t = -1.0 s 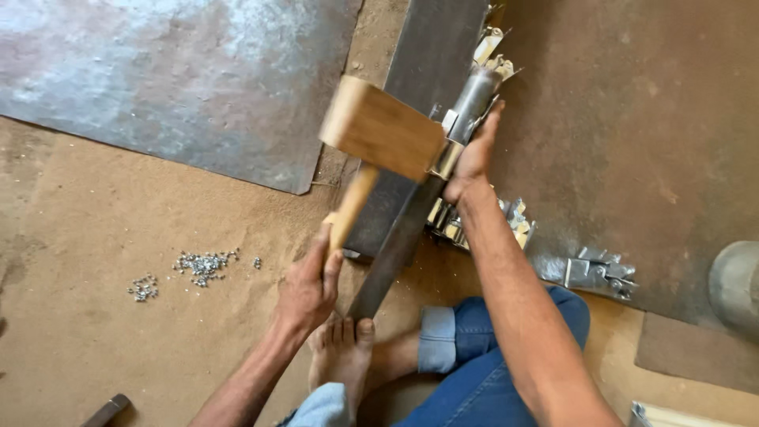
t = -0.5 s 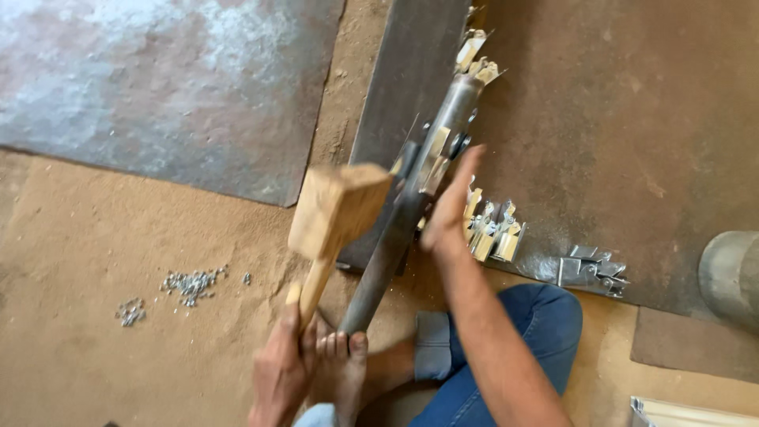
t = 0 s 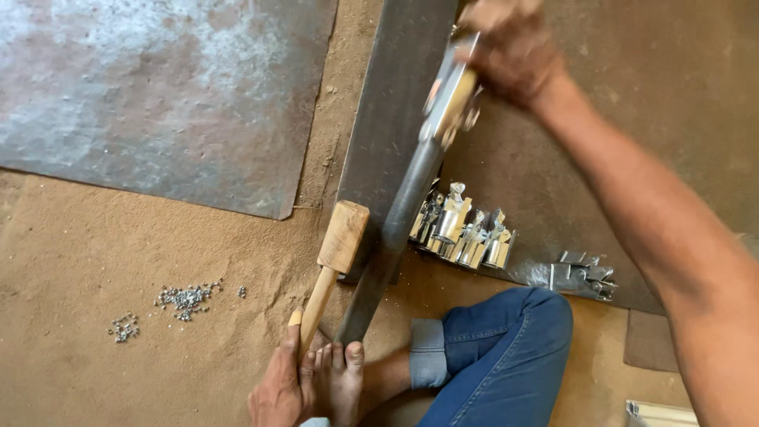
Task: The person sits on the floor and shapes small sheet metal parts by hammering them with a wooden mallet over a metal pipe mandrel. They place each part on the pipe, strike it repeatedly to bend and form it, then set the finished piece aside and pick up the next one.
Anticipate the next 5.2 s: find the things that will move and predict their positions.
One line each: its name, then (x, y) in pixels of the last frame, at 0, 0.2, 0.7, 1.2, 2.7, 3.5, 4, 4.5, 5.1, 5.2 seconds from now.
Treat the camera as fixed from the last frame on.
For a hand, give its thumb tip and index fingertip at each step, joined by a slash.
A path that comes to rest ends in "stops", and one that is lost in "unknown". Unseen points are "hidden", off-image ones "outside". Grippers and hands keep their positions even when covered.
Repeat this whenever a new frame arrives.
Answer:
wooden mallet: (339, 247) (318, 227) (364, 104) (369, 146) (327, 237) (310, 226) stops
shiny sheet metal part: (452, 93) (418, 166) (414, 160) hidden (463, 53) (453, 56) (444, 56) (424, 69) (469, 74) (490, 99)
left hand: (307, 355)/(290, 319) (306, 346)/(285, 312) (336, 253)/(316, 217) (337, 255)/(317, 225) (300, 351)/(283, 316) stops
right hand: (468, 66)/(460, 61) (449, 125)/(454, 109) (483, 96)/(438, 118) (474, 102)/(425, 113) (471, 58)/(463, 50) (457, 79)/(456, 81) (445, 105)/(442, 94) (468, 83)/(470, 91) (457, 81)/(451, 86) (485, 86)/(475, 89)

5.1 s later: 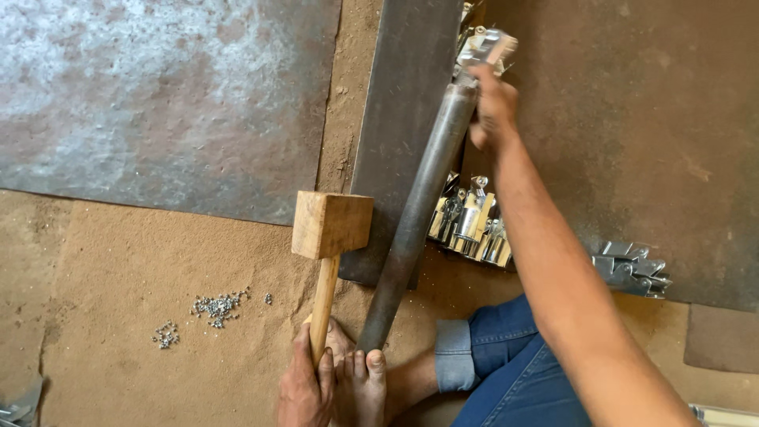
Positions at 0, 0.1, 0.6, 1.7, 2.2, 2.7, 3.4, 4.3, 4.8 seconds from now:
wooden mallet: (331, 234) (330, 233) (326, 234) (388, 190) (341, 236) (297, 232) (337, 226) (341, 183) (357, 152)
shiny sheet metal part: (484, 57) (510, 82) (466, 53) (440, 120) (475, 55) hidden hidden hidden hidden
shiny sheet metal part: hidden hidden hidden hidden hidden hidden (605, 259) (501, 162) (457, 120)
left hand: (326, 352)/(306, 319) (326, 352)/(304, 319) (326, 349)/(304, 318) (344, 312)/(330, 284) (332, 343)/(313, 316) (309, 330)/(289, 310) (332, 340)/(316, 317) (328, 318)/(310, 293) (327, 285)/(323, 257)
right hand: (471, 66)/(467, 72) (503, 68)/(494, 72) (505, 27)/(453, 38) (489, 105)/(443, 87) (519, 55)/(533, 50) (686, 332)/(698, 332) (674, 270)/(670, 266) (482, 96)/(457, 104) (496, 84)/(470, 86)

